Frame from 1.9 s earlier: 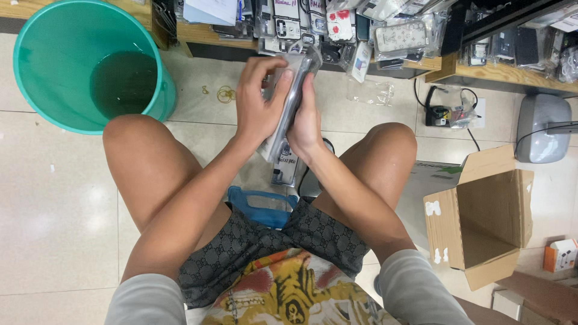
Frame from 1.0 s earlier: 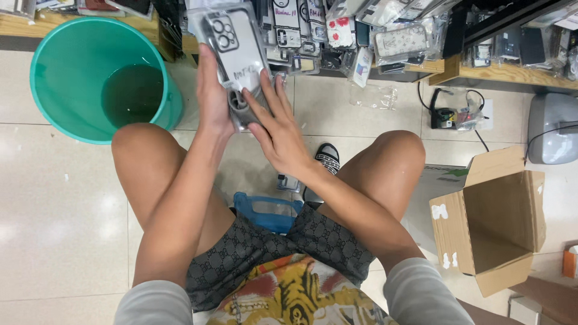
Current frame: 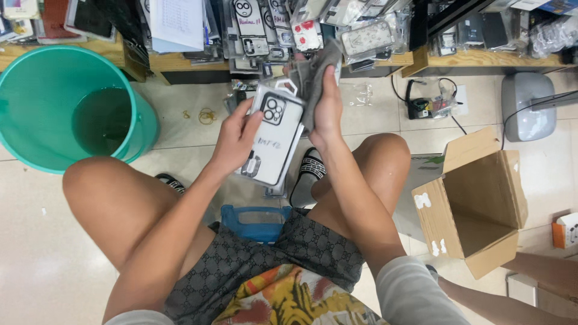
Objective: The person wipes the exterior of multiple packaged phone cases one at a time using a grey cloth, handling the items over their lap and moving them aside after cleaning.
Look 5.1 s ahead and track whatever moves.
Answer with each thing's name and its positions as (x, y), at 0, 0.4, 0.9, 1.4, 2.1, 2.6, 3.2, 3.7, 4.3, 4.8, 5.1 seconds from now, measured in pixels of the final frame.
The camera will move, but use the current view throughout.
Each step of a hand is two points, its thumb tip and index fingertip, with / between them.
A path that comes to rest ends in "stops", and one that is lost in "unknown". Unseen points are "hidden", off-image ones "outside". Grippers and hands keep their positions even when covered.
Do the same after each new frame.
grey cloth: (317, 81) (392, 72) (394, 78) (369, 69) (382, 59) (337, 53) (247, 70) (322, 57) (274, 65) (249, 67) (276, 51)
packaged black-rimmed phone case on white card: (273, 134) (269, 157) (275, 176) stops
packaged phone case with holographic header and red writing: (244, 93) (244, 93) (244, 93) (244, 93) (248, 95) (254, 63) outside (242, 36) (238, 60) (218, 33) (239, 52)
left hand: (257, 112)/(262, 98) (270, 145)/(260, 133) (267, 181)/(260, 169) (250, 140)/(240, 137) (245, 123)/(234, 118) (246, 110)/(224, 76) (238, 94)/(250, 67) (255, 79)/(248, 54) (265, 91)/(248, 50) (232, 67)/(235, 48) (244, 64)/(241, 50)
right hand: (328, 63)/(307, 52) (440, 66)/(427, 34) (450, 75)/(430, 47) (392, 54)/(382, 43) (433, 65)/(396, 38) (373, 66)/(345, 44) (247, 99)/(250, 57) (314, 53)/(305, 39) (269, 90)/(268, 74) (249, 83)/(267, 44) (268, 67)/(271, 51)

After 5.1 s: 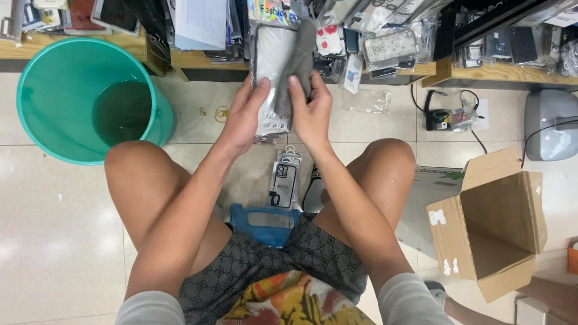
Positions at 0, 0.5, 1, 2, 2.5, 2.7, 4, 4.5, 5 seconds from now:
grey cloth: (300, 63) (311, 67) (316, 70) (280, 80) (267, 91) (293, 71) (300, 95) (318, 71) (301, 79)
packaged phone case with holographic header and red writing: (273, 77) (282, 125) (282, 126) (258, 85) (259, 65) (279, 119) (261, 71) (293, 98) (301, 118)
left hand: (268, 75)/(265, 60) (281, 111)/(292, 100) (279, 117)/(282, 122) (253, 82)/(260, 57) (251, 78)/(268, 64) (273, 91)/(285, 74) (267, 73)/(235, 40) (275, 101)/(286, 112) (285, 105)/(302, 110)
right hand: (290, 78)/(294, 63) (308, 82)/(309, 61) (324, 65)/(316, 68) (278, 102)/(274, 75) (271, 104)/(272, 91) (299, 79)/(298, 54) (303, 105)/(301, 119) (305, 85)/(308, 77) (308, 99)/(304, 71)

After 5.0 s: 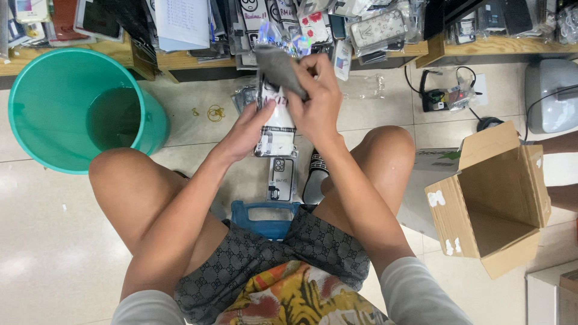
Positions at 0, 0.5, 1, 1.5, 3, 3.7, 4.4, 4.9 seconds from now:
grey cloth: (280, 70) (409, 46) (439, 62) (424, 59) (211, 111) (221, 105) (228, 104) (298, 67)
packaged phone case with holographic header and red writing: (277, 108) (296, 123) (278, 170) (276, 178) stops
blue phone case in clear zip bag: (247, 97) (247, 97) (247, 97) (256, 108) (178, 72) (189, 67) (201, 62) (254, 98)
left hand: (267, 97)/(286, 101) (284, 129)/(283, 125) (275, 181)/(266, 174) (256, 125)/(241, 125) (182, 98)/(217, 66) (186, 89)/(235, 61) (173, 87)/(231, 54) (255, 89)/(256, 76)
right hand: (289, 89)/(282, 61) (465, 48)/(419, 14) (502, 78)/(465, 29) (456, 68)/(431, 33) (227, 138)/(202, 96) (224, 131)/(222, 80) (230, 128)/(222, 88) (301, 51)/(297, 30)

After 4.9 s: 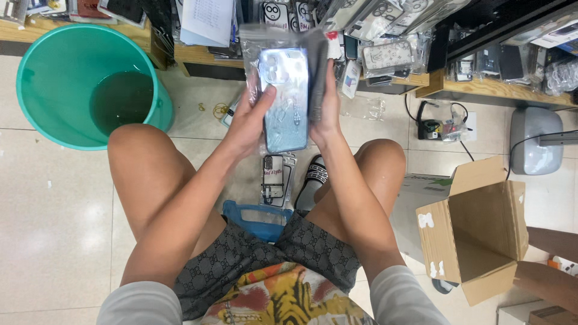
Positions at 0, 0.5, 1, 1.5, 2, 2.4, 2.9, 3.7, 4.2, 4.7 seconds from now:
grey cloth: (317, 77) (294, 94) (251, 98) (315, 61) (324, 70) (288, 84) (293, 94) (288, 95) (297, 80) (308, 70)
blue phone case in clear zip bag: (284, 95) (286, 82) (264, 50) (285, 111) (269, 131) (258, 139) (253, 136) (254, 138) (265, 135) (270, 131)
left hand: (275, 90)/(276, 79) (279, 100)/(280, 65) (221, 82)/(263, 60) (286, 113)/(278, 83) (264, 120)/(278, 111) (260, 120)/(271, 123) (256, 114)/(265, 123) (257, 121)/(264, 124) (262, 117)/(276, 117) (270, 113)/(280, 110)
right hand: (323, 62)/(320, 43) (299, 90)/(283, 73) (254, 118)/(256, 75) (323, 57)/(313, 51) (356, 69)/(321, 65) (284, 92)/(287, 91) (280, 98)/(282, 92) (275, 97)/(280, 92) (297, 73)/(306, 96) (307, 61)/(325, 89)

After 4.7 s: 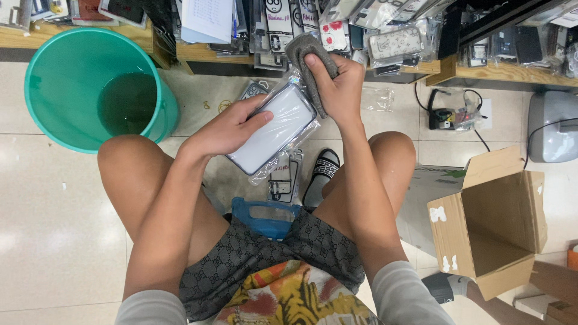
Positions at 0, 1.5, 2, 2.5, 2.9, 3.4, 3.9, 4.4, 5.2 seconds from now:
grey cloth: (310, 65) (343, 59) (296, 81) (271, 94) (298, 74) (271, 90) (237, 118) (392, 77) (375, 86)
blue phone case in clear zip bag: (274, 129) (246, 97) (253, 91) (259, 84) (276, 102) (270, 84) (230, 68) (219, 71) (276, 151)
left hand: (272, 112)/(283, 107) (235, 90)/(243, 77) (243, 84)/(247, 69) (248, 85)/(247, 62) (264, 94)/(263, 71) (247, 81)/(256, 67) (211, 70)/(211, 52) (208, 66)/(199, 53) (272, 162)/(271, 155)
right hand: (309, 56)/(328, 84) (359, 45)/(345, 62) (284, 79)/(291, 96) (275, 95)/(276, 78) (294, 73)/(297, 63) (271, 93)/(271, 82) (244, 124)/(243, 118) (407, 61)/(384, 47) (429, 72)/(379, 52)

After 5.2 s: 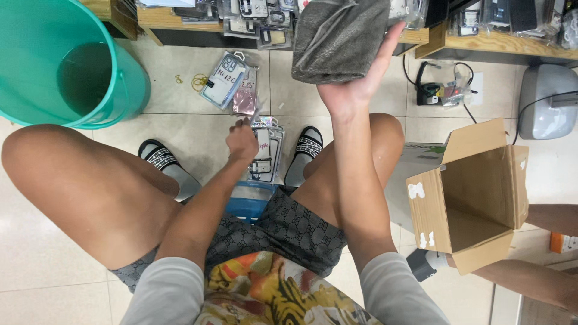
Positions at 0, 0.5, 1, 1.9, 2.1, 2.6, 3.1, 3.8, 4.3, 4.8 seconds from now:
grey cloth: (340, 41) (331, 28) (252, 46) (186, 46) (179, 43) (179, 50) (197, 41) (191, 48) (186, 42) (181, 32)
blue phone case in clear zip bag: (253, 125) (263, 150) (258, 148) stops
left hand: (251, 137)/(250, 130) (281, 136)/(265, 126) (237, 47)/(243, 45) (158, 18)/(167, 2) (144, 15)/(152, 4) outside (119, 3)/(129, 4) (128, 15)/(139, 9) (108, 6)/outside (106, 2)/outside
right hand: (397, 23)/outside (392, 13)/outside (285, 12)/(250, 14) (205, 68)/(211, 47) (214, 69)/(220, 64) (231, 59)/(243, 42) (249, 60)/(259, 56) (253, 76)/(263, 69) (265, 69)/(267, 66) (273, 54)/(272, 54)

